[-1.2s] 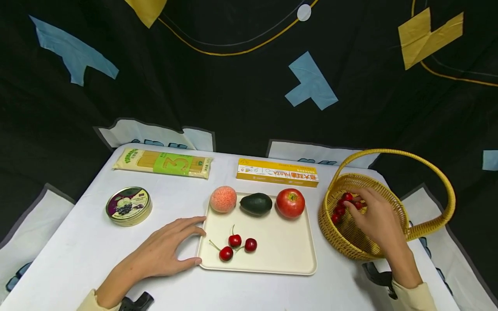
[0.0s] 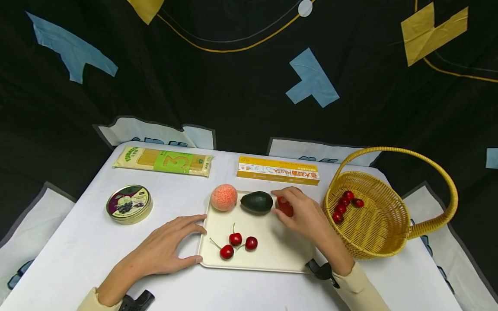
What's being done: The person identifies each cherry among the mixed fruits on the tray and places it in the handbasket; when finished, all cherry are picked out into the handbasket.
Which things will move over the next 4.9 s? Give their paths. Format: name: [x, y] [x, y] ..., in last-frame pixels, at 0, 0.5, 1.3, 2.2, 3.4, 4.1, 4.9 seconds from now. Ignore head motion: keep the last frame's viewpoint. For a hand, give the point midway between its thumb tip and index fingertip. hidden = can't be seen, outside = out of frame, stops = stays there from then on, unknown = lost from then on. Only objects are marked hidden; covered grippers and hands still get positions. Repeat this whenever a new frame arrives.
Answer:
red cherry: [251, 243] [251, 243] [251, 244] [262, 240] [337, 208] [353, 206] [357, 208]
right hand: [266, 202] [251, 220] [243, 245] [254, 243] [327, 209] [343, 205] [346, 208]

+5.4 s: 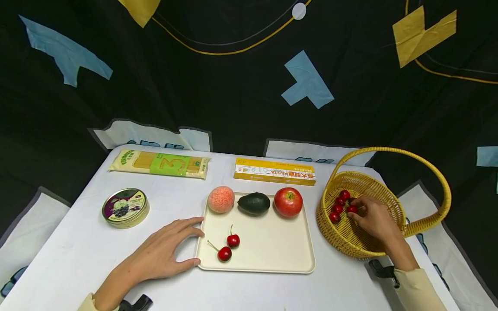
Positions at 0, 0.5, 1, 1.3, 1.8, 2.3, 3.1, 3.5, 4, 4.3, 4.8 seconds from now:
red cherry: [233, 241] [233, 241] [233, 241] [233, 241] [233, 241] [233, 241] [234, 241] [237, 242] [245, 245] [259, 237] [296, 214]
right hand: [343, 210] [343, 206] [324, 200] [302, 201] [261, 209] [233, 230] [227, 242] [230, 244] [237, 248] [250, 241] [288, 217]

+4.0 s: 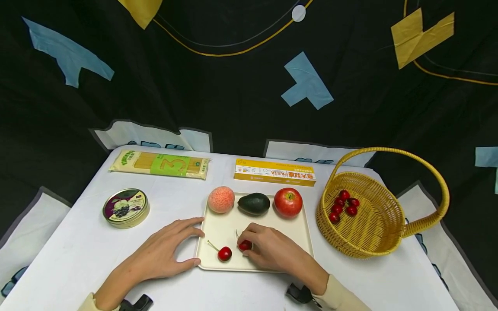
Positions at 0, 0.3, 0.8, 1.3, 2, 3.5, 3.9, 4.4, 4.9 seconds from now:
red cherry: [245, 245] [259, 237] [296, 214] [329, 204] [344, 206] hidden hidden [347, 215] [347, 215]
right hand: [237, 248] [250, 241] [288, 217] [320, 207] [337, 209] [336, 208] [317, 200] [281, 208] [252, 222]

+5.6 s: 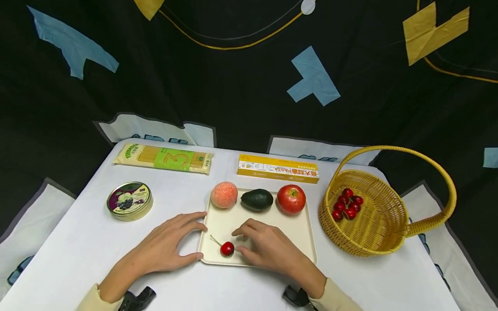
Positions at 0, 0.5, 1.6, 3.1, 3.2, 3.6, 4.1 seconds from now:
red cherry: [227, 249] [227, 249] [232, 254] [332, 208] [337, 209] [347, 214] hidden
right hand: [230, 242] [222, 251] [227, 254] [324, 211] [329, 212] [340, 216] unknown

